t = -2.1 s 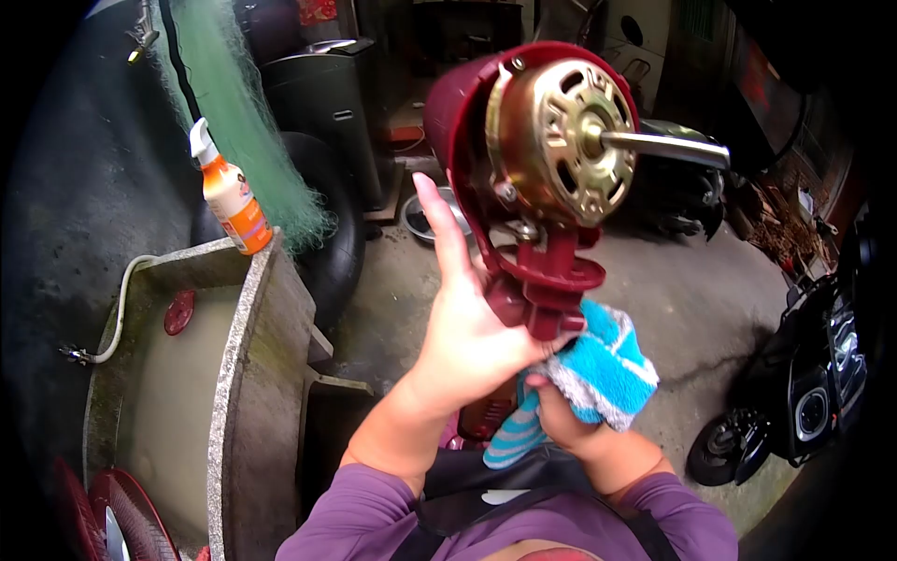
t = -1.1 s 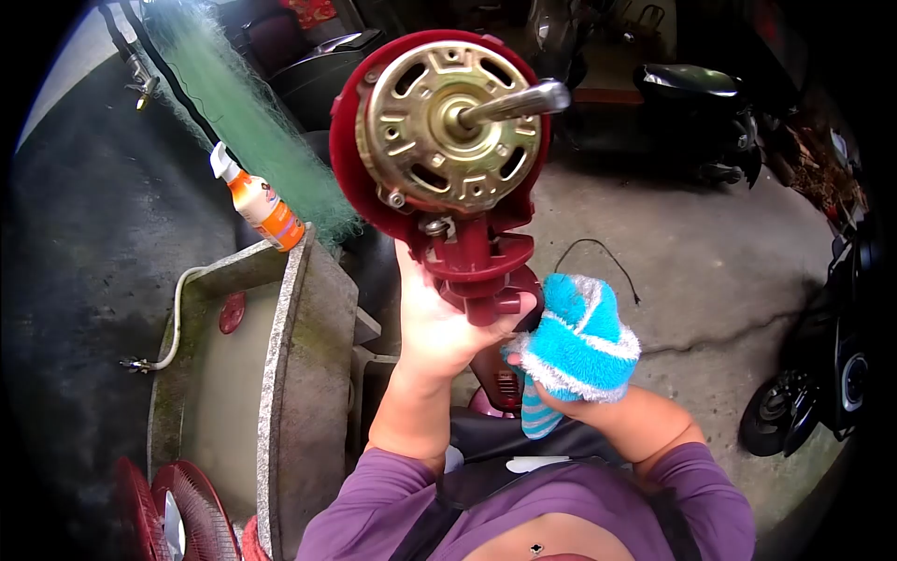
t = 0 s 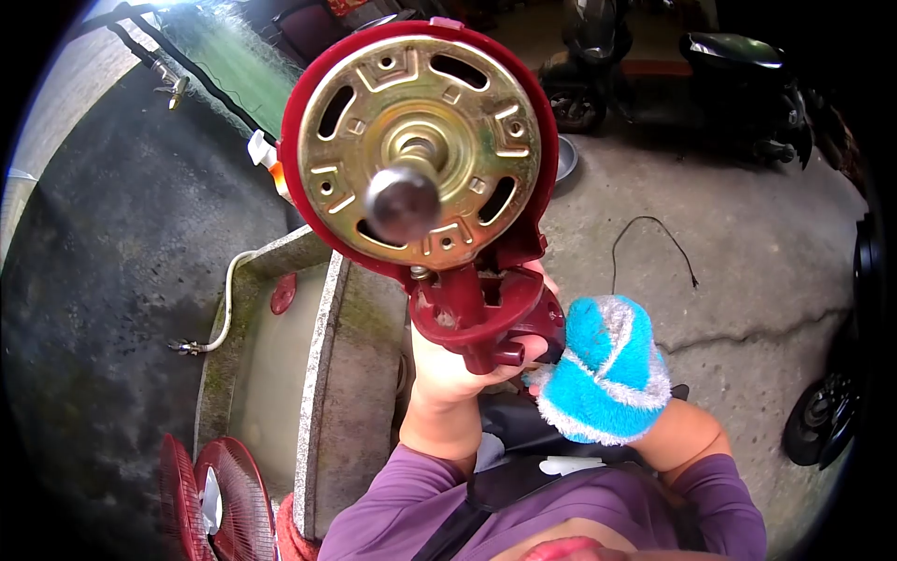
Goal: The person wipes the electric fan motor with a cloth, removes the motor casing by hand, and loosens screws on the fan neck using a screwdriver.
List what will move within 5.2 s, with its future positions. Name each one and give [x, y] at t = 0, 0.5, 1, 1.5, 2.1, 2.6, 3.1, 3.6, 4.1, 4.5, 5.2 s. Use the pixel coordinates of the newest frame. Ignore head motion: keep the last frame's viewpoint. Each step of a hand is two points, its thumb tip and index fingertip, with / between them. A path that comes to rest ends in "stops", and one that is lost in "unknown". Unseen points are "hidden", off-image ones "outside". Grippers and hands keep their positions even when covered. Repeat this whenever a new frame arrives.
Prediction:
dark red pedestal fan body: [435, 196] [418, 207] [415, 173] [428, 171] [427, 178] [479, 140] [562, 144] [573, 128] [563, 111] [547, 89] [505, 146]
blue and white striped cloth: [605, 372] [588, 372] [579, 358] [583, 356] [583, 363] [639, 331] [676, 340] [674, 306] [652, 233] [649, 258] [634, 355]
left hand: [542, 358]/[488, 228] [525, 353]/[487, 227] [508, 314]/[483, 205] [508, 312]/[482, 200] [495, 342]/[460, 198] [606, 274]/[415, 179] [662, 295]/[460, 175] [640, 235]/[473, 132] [602, 137]/[473, 86] [599, 141]/[471, 85] [585, 301]/[452, 171]
right hand: [532, 393]/[554, 346] [526, 381]/[547, 350] [528, 358]/[537, 352] [530, 361]/[540, 357] [530, 362]/[537, 366] [596, 313]/[598, 303] [627, 317]/[634, 303] [639, 285]/[639, 275] [619, 199]/[616, 195] [621, 237]/[619, 249] [602, 353]/[601, 342]

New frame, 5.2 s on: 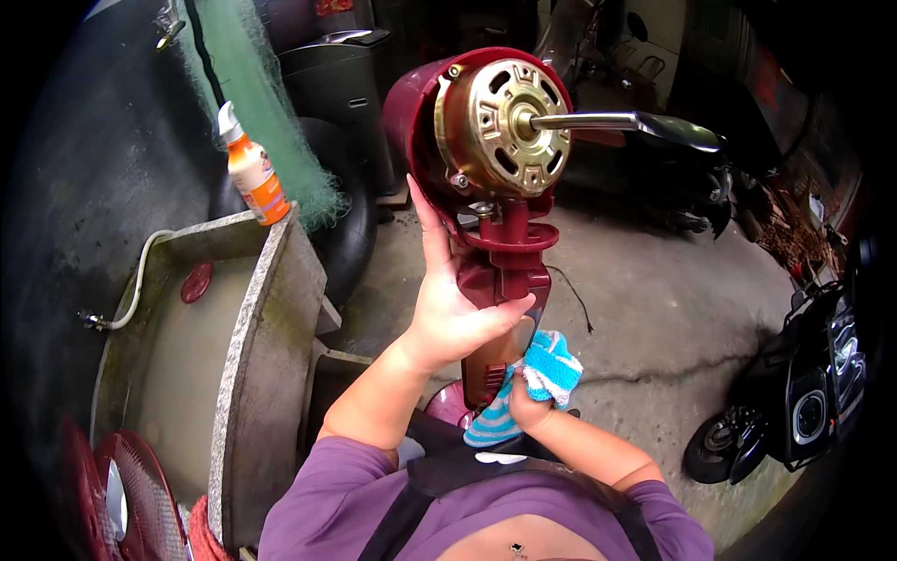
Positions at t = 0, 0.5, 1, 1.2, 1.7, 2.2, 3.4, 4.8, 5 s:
dark red pedestal fan body: [491, 175] [498, 215] [490, 223] [482, 227] [482, 232] [474, 239] [461, 243] [455, 239] [463, 240]
blue and white striped cloth: [544, 372] [543, 392] [544, 396] [542, 398] [542, 404] [538, 400] [545, 403] [531, 405] [534, 407]
left hand: [530, 301]/[440, 185] [534, 366]/[464, 235] [525, 374]/[450, 253] [521, 385]/[446, 262] [519, 389]/[448, 269] [501, 383]/[365, 250] [518, 352]/[424, 293] [519, 372]/[419, 265] [517, 375]/[410, 298]
right hand: [513, 369]/[513, 359] [510, 391]/[511, 380] [507, 394]/[509, 380] [504, 394]/[508, 379] [504, 400]/[510, 384] [500, 402]/[506, 390] [511, 399]/[515, 395] [501, 399]/[505, 391] [503, 397]/[512, 394]

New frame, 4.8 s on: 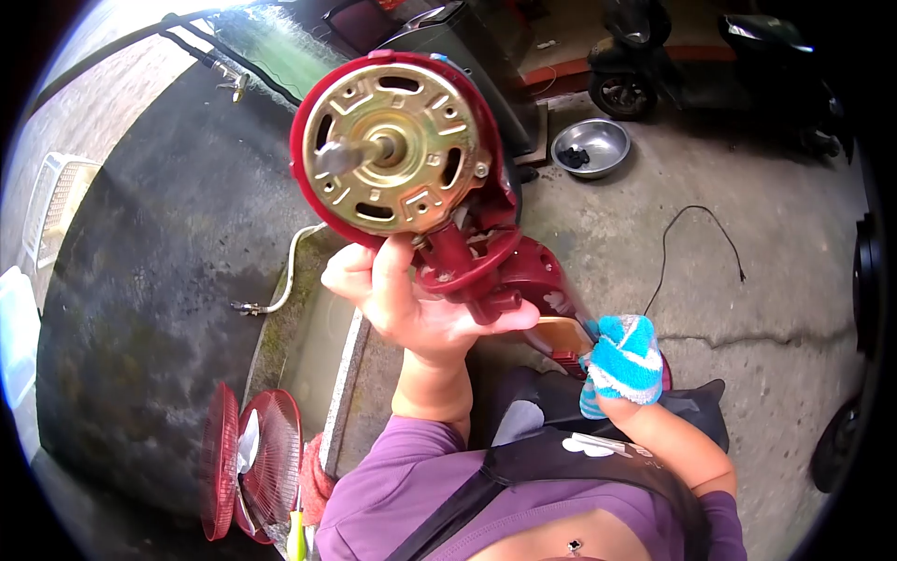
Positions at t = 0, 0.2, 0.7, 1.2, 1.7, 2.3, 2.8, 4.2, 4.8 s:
dark red pedestal fan body: [428, 189] [438, 188] [449, 181] [459, 172] [454, 172] [454, 170] [453, 169] [467, 158] [446, 156]
blue and white striped cloth: [622, 362] [621, 364] [637, 362] [638, 365] [635, 368] [635, 367] [636, 366] [642, 386] [643, 366]
left hand: [545, 316]/[395, 219] [539, 319]/[395, 247] [418, 265]/[449, 230] [456, 258]/[459, 263] [452, 261]/[450, 278] unknown
right hand: [590, 353]/[595, 344] [588, 350]/[596, 347] [604, 358]/[606, 350] [604, 359]/[609, 348] [601, 362]/[604, 354] [602, 360]/[603, 356] [604, 362]/[606, 354] [604, 362]/[605, 350] [615, 355]/[616, 340]

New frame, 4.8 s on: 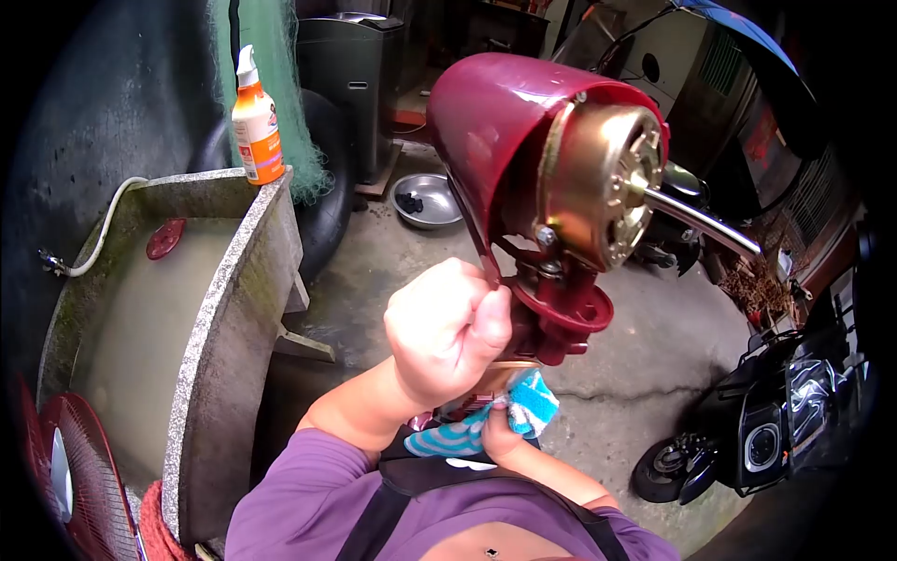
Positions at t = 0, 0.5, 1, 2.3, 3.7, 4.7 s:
dark red pedestal fan body: [547, 196] [541, 195] [560, 203] [506, 237] [520, 210] [570, 151]
blue and white striped cloth: [519, 410] [521, 410] [524, 416] [724, 309] [627, 262] [684, 161]
left hand: [508, 289]/[488, 310] [509, 293]/[489, 313] [517, 317]/[495, 328] [484, 235]/[417, 216] [596, 130]/[386, 166] [732, 105]/[482, 94]
right hand: [490, 399]/[489, 386] [491, 403]/[495, 387] [489, 408]/[488, 393] [731, 301]/[690, 286] [606, 172]/[564, 197] [658, 88]/[562, 150]

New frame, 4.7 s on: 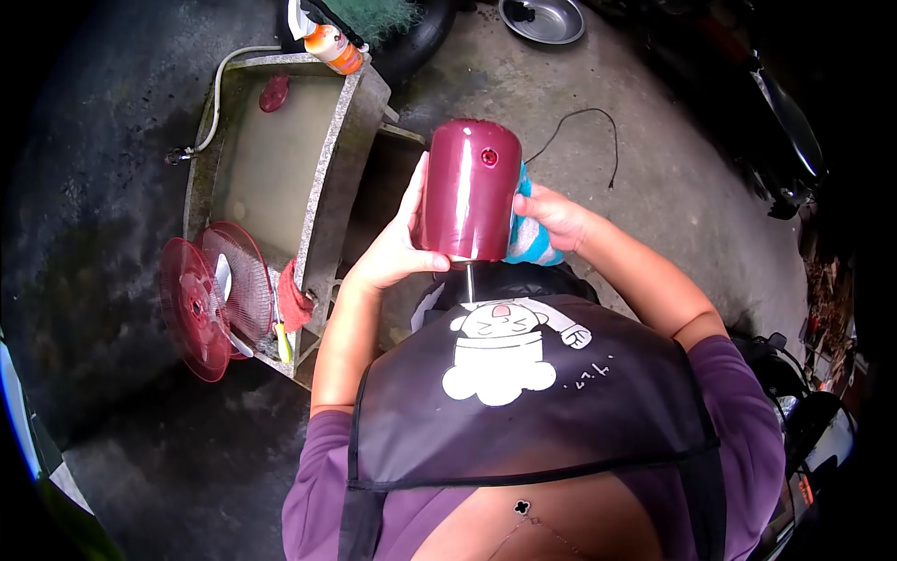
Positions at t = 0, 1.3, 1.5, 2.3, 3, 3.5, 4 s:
dark red pedestal fan body: [469, 194] [454, 171] [456, 176] [458, 200] stops
blue and white striped cloth: [530, 231] [514, 165] [524, 182] [539, 232] [424, 328] [331, 287] [295, 253]
left hand: [458, 272]/[428, 156] [431, 224]/[440, 198] [399, 214]/[438, 203] [429, 290]/[422, 266] [382, 348]/[385, 332] [294, 308]/[295, 294] [302, 275]/[265, 274]
right hand: [520, 196]/[475, 184] [495, 153]/[476, 137] [505, 174]/[490, 162] [545, 202]/[527, 207] [428, 305]/[412, 314] [518, 300]/[512, 307] [509, 319]/[505, 321]

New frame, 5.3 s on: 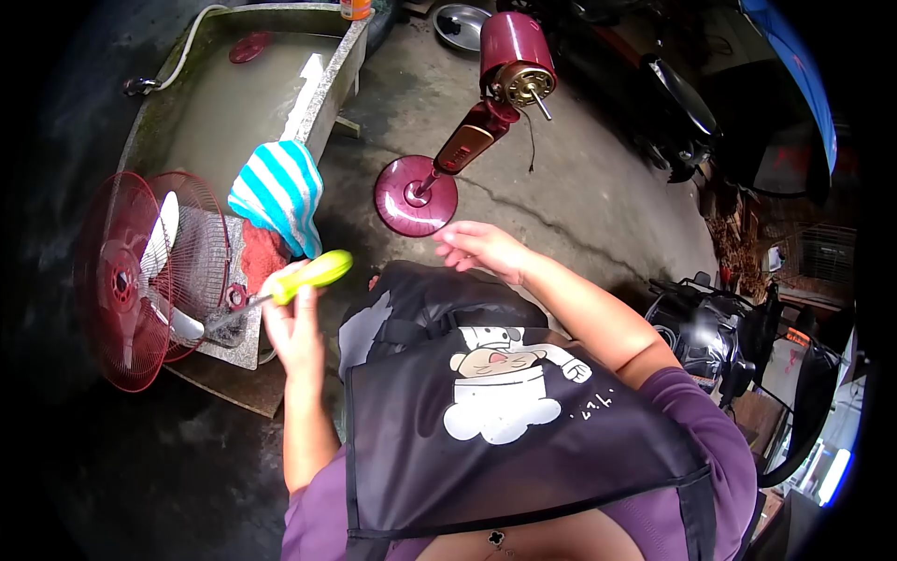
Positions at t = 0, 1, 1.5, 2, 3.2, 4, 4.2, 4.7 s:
dark red pedestal fan body: [505, 91] [505, 91] [510, 75] [513, 80] [509, 80] [510, 79] [511, 83] [524, 76]
screwdriver with lime green handle: [297, 282] [554, 99] [513, 87] [503, 77] [487, 59] [583, 48] [684, 105] [665, 235]
left hand: [302, 285]/[290, 269] [484, 137]/[475, 130] [494, 112]/[477, 103] [499, 121]/[485, 105] [485, 137]/[485, 109] [462, 141]/[454, 116] [465, 144]/[455, 118] [504, 44]/[515, 73]
right hand: [449, 235]/[441, 240] [586, 119]/[579, 82] [525, 117]/[512, 80] [514, 103]/[507, 65] [524, 45]/[492, 40] [611, 34]/[613, 7] [702, 81]/[715, 63] [679, 215]/[687, 207]

